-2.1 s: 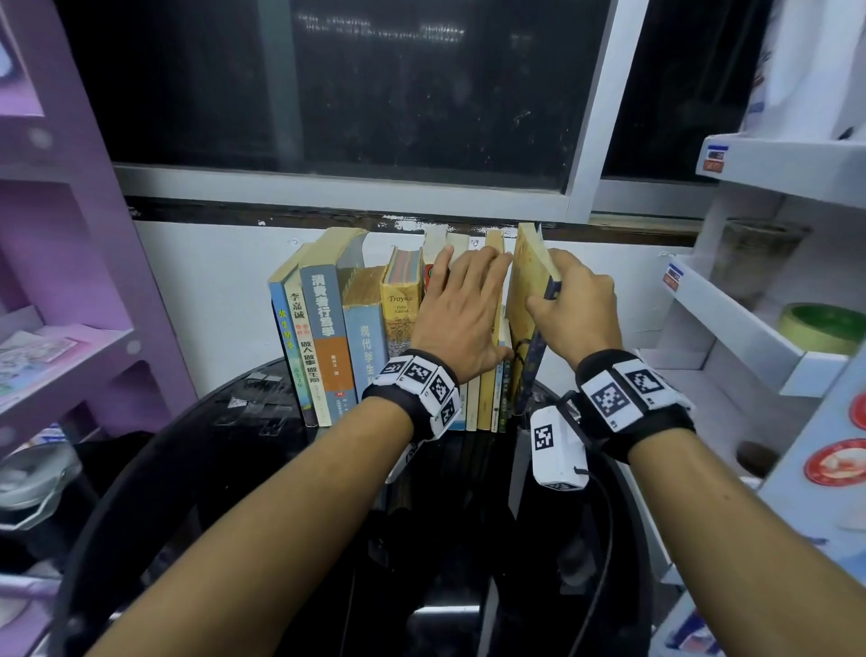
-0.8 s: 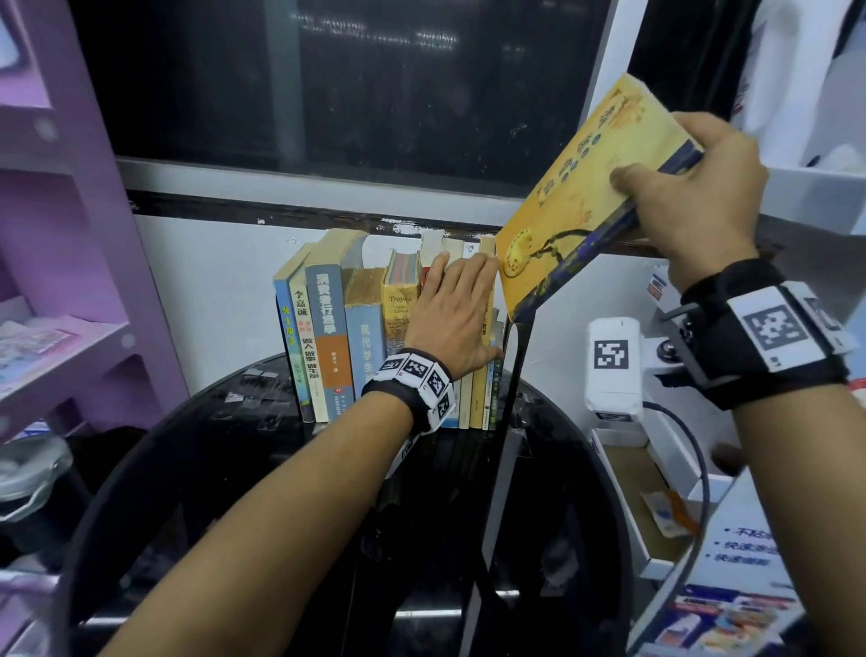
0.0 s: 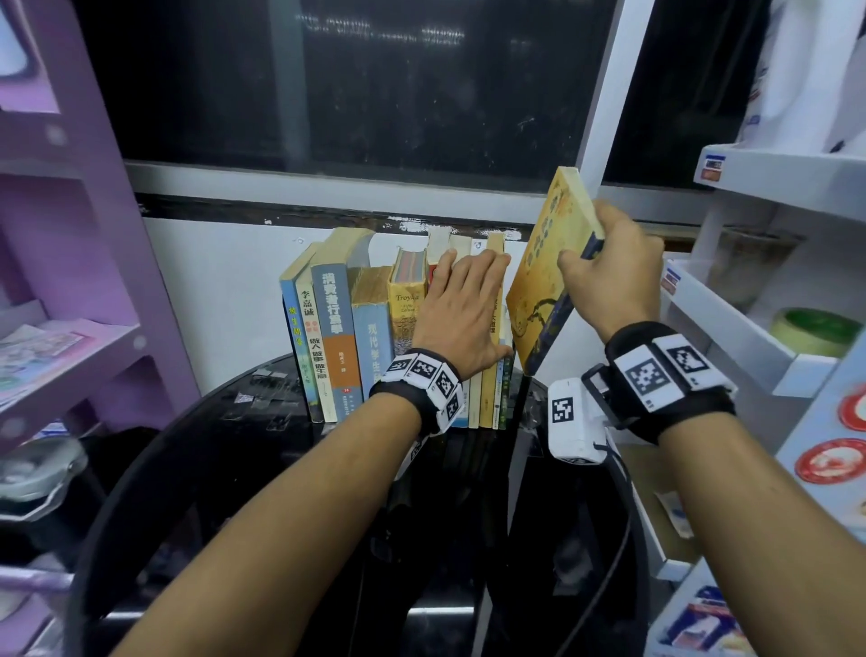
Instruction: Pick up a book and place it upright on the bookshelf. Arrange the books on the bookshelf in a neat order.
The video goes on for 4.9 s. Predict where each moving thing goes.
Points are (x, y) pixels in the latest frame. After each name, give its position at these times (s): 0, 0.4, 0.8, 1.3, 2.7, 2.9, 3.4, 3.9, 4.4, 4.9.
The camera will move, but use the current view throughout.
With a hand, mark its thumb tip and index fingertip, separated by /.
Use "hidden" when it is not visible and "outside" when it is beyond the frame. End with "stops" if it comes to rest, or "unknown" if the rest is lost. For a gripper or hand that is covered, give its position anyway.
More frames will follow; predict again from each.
yellow book with dark blue spine: (552, 268) (548, 264) (535, 301) (526, 326) (526, 329) (530, 331) (525, 332) (526, 330) (536, 338) (530, 333)
row of upright books: (405, 336) (405, 336) (405, 336) (405, 336) (405, 336) (405, 336) (404, 340) (408, 337) (422, 340) (419, 338)
left hand: (514, 349)/(495, 258) (513, 349)/(496, 259) (514, 354)/(496, 259) (513, 353)/(499, 260) (493, 339)/(494, 260) (458, 321)/(442, 246) (347, 317)/(279, 254) (340, 323)/(308, 279) (354, 321)/(329, 282) (350, 322)/(322, 279)
right hand: (566, 245)/(573, 209) (561, 248)/(576, 208) (546, 273)/(560, 228) (531, 307)/(536, 264) (514, 319)/(521, 278) (513, 328)/(531, 284) (496, 350)/(542, 290) (496, 348)/(533, 294) (509, 348)/(539, 304) (505, 346)/(530, 303)

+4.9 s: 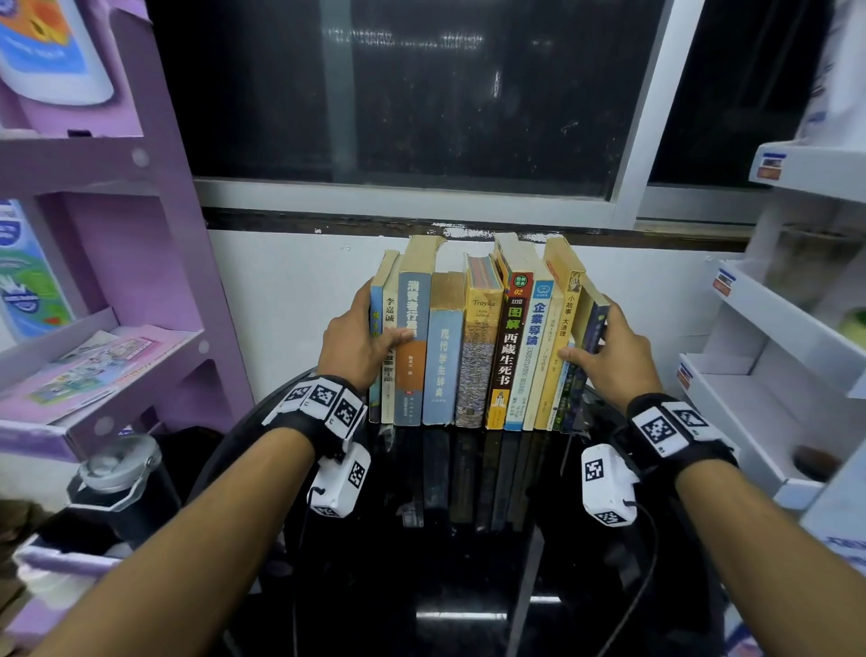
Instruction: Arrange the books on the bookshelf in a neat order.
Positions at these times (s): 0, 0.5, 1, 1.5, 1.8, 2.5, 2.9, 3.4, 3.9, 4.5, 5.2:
left hand: (410, 326)/(382, 285) (406, 327)/(379, 285) (383, 304)/(362, 258) (383, 258)/(392, 224) (390, 263)/(398, 235) (390, 265)/(409, 252) (392, 264)/(409, 252) (415, 264)/(425, 248) (473, 280)/(483, 261) (472, 287)/(479, 272) (473, 285)/(477, 267)
right hand: (561, 349)/(585, 306) (561, 349)/(585, 305) (580, 316)/(620, 271) (414, 378)/(391, 327) (386, 397)/(366, 348) (381, 393)/(356, 349) (383, 390)/(357, 347) (415, 392)/(385, 348) (448, 397)/(419, 354) (447, 399)/(419, 351) (457, 401)/(425, 354)

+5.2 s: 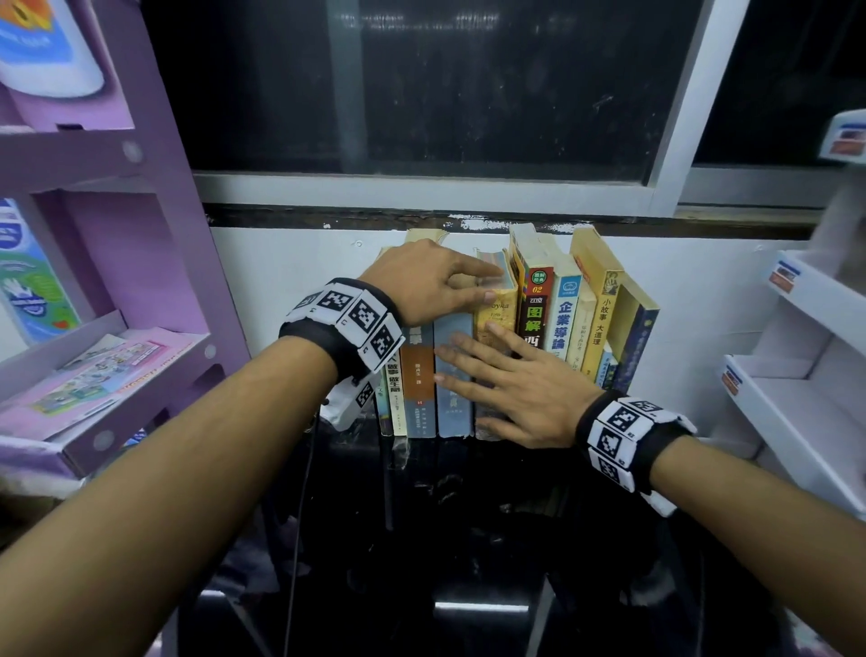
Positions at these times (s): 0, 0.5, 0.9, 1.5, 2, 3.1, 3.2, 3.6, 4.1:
left hand: (496, 289)/(499, 266) (571, 278)/(577, 241) (581, 292)/(587, 253) (566, 299)/(588, 247) (574, 297)/(589, 248) (636, 296)/(657, 243) (634, 295)/(655, 242) (634, 298)/(654, 249) (623, 293)/(639, 250)
right hand: (477, 417)/(441, 365) (529, 425)/(494, 372) (516, 417)/(487, 369) (515, 412)/(486, 362) (526, 421)/(492, 373) (555, 432)/(521, 376) stops

